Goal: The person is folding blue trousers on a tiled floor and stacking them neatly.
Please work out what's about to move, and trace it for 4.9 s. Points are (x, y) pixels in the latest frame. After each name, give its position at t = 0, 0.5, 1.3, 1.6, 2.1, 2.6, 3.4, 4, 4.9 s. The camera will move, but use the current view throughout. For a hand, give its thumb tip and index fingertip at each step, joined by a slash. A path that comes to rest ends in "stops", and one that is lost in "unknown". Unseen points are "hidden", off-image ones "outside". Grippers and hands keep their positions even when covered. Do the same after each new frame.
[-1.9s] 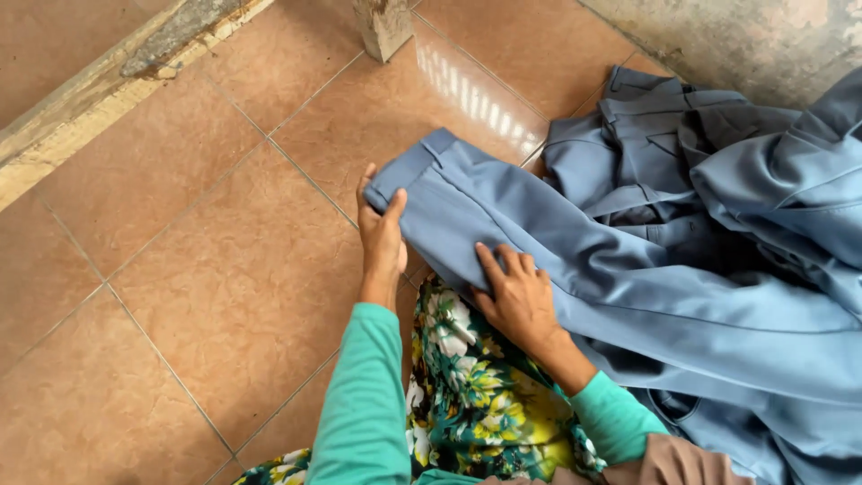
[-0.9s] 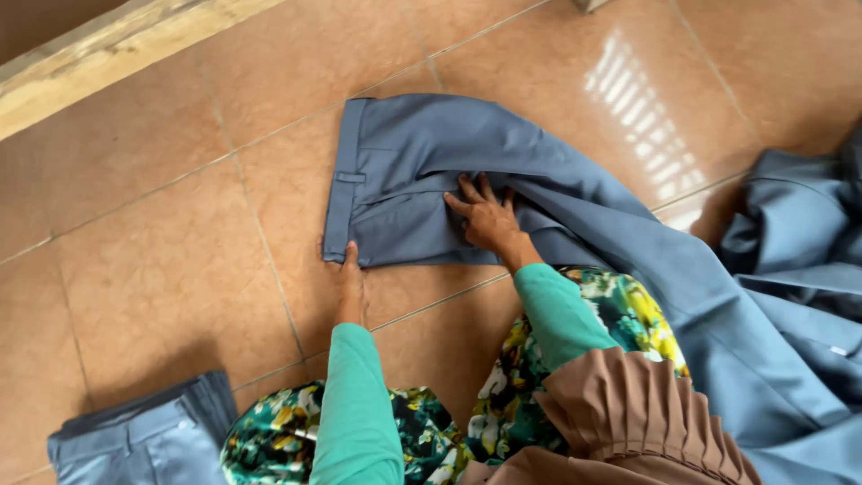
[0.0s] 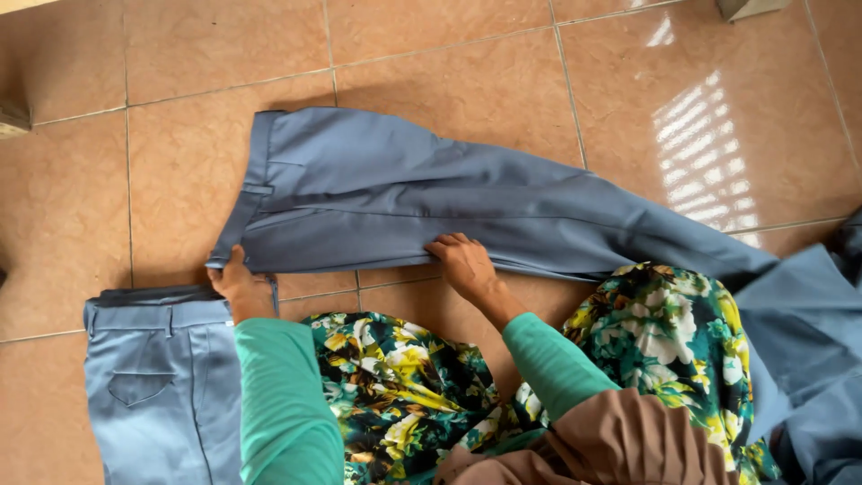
blue trousers: (492, 209) (483, 205) (453, 195) (402, 197) (399, 195) (420, 194) (424, 204) (425, 200) (493, 198)
left hand: (234, 245)/(206, 255) (375, 246)/(387, 251) (334, 218)/(355, 218) (251, 225)/(274, 223) (382, 244)/(366, 229) (384, 217)/(389, 208) (426, 274)/(427, 270) (483, 247)/(480, 222) (596, 203)/(599, 196)
right hand: (441, 251)/(428, 251) (424, 244)/(408, 236) (472, 258)/(461, 253) (464, 272)/(462, 251) (540, 190)/(567, 148) (649, 163)/(671, 96) (684, 236)/(713, 210) (663, 215)/(682, 219) (677, 94)/(696, 53)

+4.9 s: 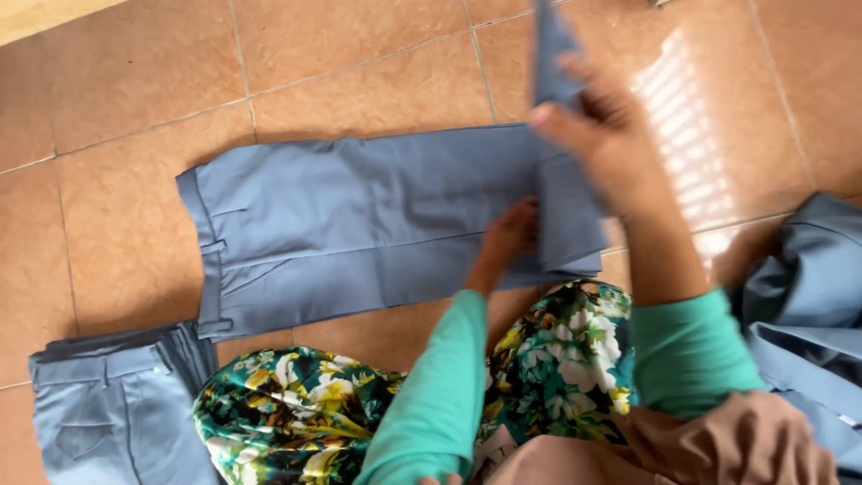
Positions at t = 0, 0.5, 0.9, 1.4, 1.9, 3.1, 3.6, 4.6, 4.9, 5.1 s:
blue trousers: (404, 222) (388, 224) (392, 222) (397, 221) (398, 218) (394, 219) (433, 241) (394, 247) (402, 243) (392, 247)
left hand: (529, 210)/(536, 201) (396, 231)/(379, 216) (438, 228)/(427, 198) (402, 224)/(383, 215) (390, 200)/(379, 192) (394, 290)/(394, 256) (477, 302)/(475, 270) (326, 297)/(299, 278) (343, 306)/(308, 280) (372, 282)/(346, 256)
right hand: (539, 115)/(558, 67) (520, 170)/(523, 157) (444, 229)/(444, 198) (531, 196)/(550, 165) (531, 194)/(545, 168) (562, 218)/(573, 190) (549, 207)/(549, 156) (465, 286)/(465, 257) (490, 265)/(486, 238) (429, 269)/(424, 249)

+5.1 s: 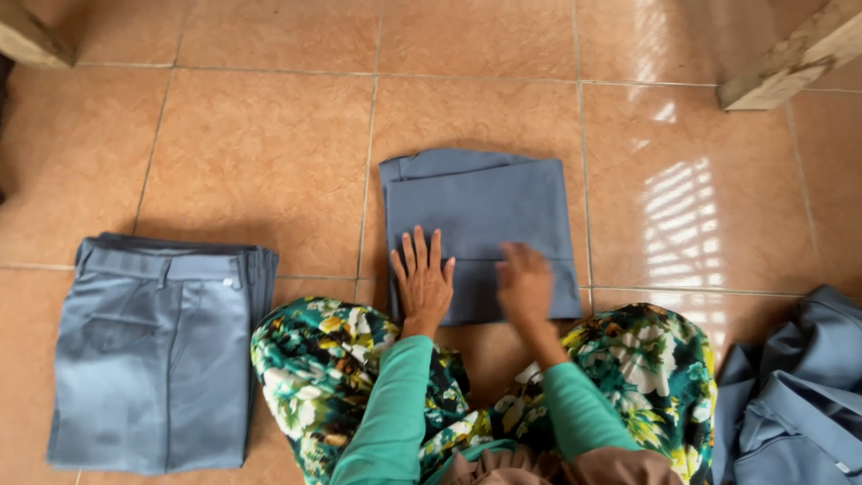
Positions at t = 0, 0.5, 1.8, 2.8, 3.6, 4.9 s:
blue trousers: (478, 236) (478, 236) (478, 236) (478, 231) (468, 235) (409, 258)
left hand: (450, 260)/(436, 230) (449, 260)/(438, 233) (448, 258)/(439, 229) (447, 260)/(439, 230) (407, 258)/(375, 242) (419, 220)/(388, 210)
right hand: (501, 264)/(504, 245) (547, 230)/(562, 209) (525, 185)/(544, 186) (547, 191)/(563, 171) (521, 271)/(531, 243) (466, 320)/(472, 304)

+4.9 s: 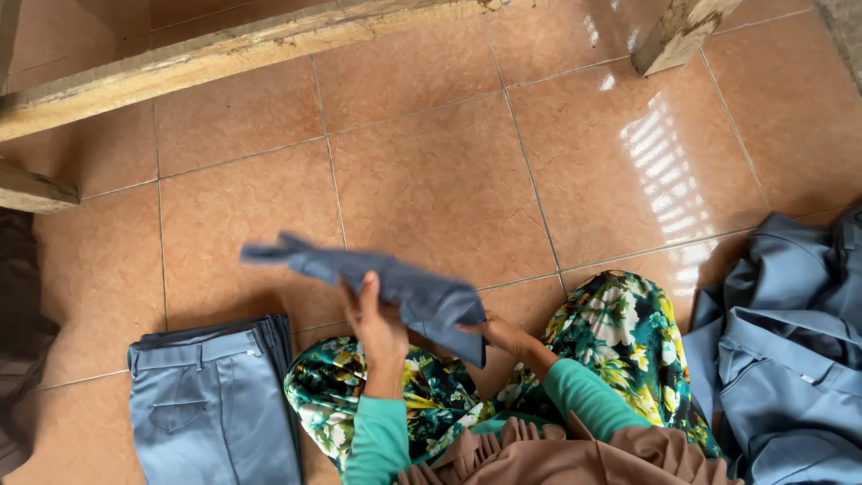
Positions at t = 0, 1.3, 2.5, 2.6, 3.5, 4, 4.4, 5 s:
blue trousers: (384, 290) (419, 282) (208, 425) (209, 424) (197, 426) stops
left hand: (373, 266)/(349, 262) (387, 323)/(377, 312) outside outside (236, 399)/(195, 401) (285, 345)/(249, 338) (321, 317)/(286, 305) (447, 272)/(423, 248)
right hand: (451, 325)/(459, 307) (498, 234)/(506, 238) (258, 353)/(271, 317) (258, 353)/(271, 317) (252, 365)/(232, 338) (315, 313)/(298, 285) (352, 296)/(343, 263) (468, 265)/(479, 230)

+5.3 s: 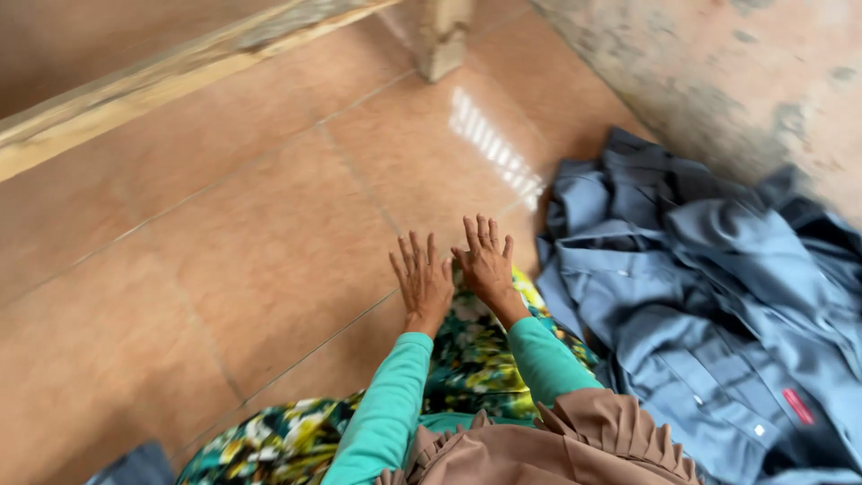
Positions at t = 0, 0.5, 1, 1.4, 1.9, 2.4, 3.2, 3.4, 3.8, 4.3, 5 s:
blue trousers: (626, 283) (626, 283) (621, 269) (572, 233) (571, 243) (601, 207) (566, 227) (565, 225) (569, 223) (567, 219) (572, 216)
left hand: (450, 259)/(432, 235) (571, 282)/(582, 256) (572, 253)/(582, 246) (476, 224)/(483, 219) (511, 238)/(502, 232) (463, 204)/(465, 208) (449, 236)/(447, 238) (452, 236)/(450, 238) (450, 236)/(449, 240) (464, 208)/(458, 211) (514, 191)/(505, 179)
right hand: (451, 250)/(465, 218) (599, 277)/(637, 244) (584, 264)/(588, 247) (597, 241)/(594, 229) (622, 249)/(654, 229) (555, 213)/(563, 160) (499, 248)/(505, 234) (520, 215)/(530, 215) (497, 243)/(506, 238) (501, 231)/(499, 202) (528, 205)/(521, 200)

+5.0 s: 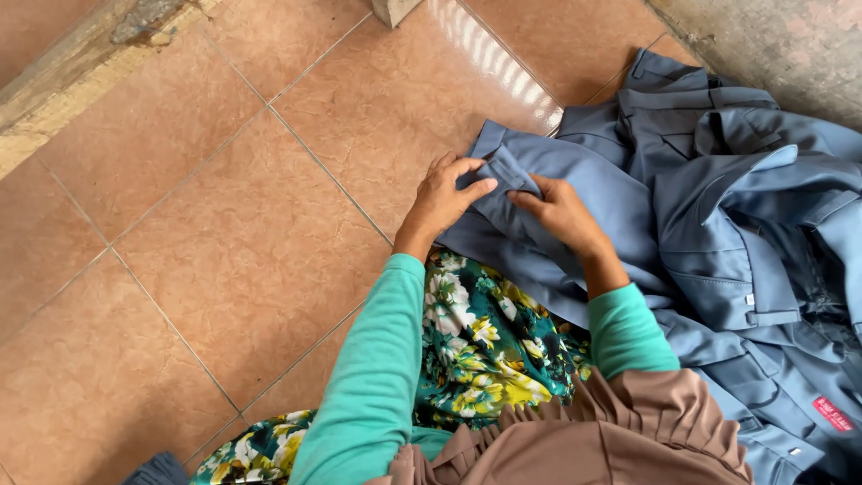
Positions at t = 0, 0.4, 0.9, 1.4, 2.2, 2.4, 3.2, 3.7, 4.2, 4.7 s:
blue trousers: (566, 222) (561, 227) (568, 225) (560, 219) (540, 221) (516, 212) (364, 252) (319, 282) (282, 294) (209, 348)
left hand: (494, 185)/(485, 166) (492, 177)/(486, 169) (462, 201)/(434, 195) (431, 202)/(427, 192) (421, 195)/(422, 216) (366, 188)/(375, 206) (174, 345)/(194, 355) (203, 380)/(256, 385) (198, 378)/(229, 378) (240, 373)/(271, 378)
right hand: (515, 199)/(507, 192) (515, 205)/(539, 151) (521, 183)/(529, 175) (479, 220)/(485, 215) (437, 235)/(434, 221) (448, 264)/(443, 230) (347, 321)/(318, 300) (301, 352)/(284, 332) (343, 326)/(327, 322) (333, 331)/(314, 320)

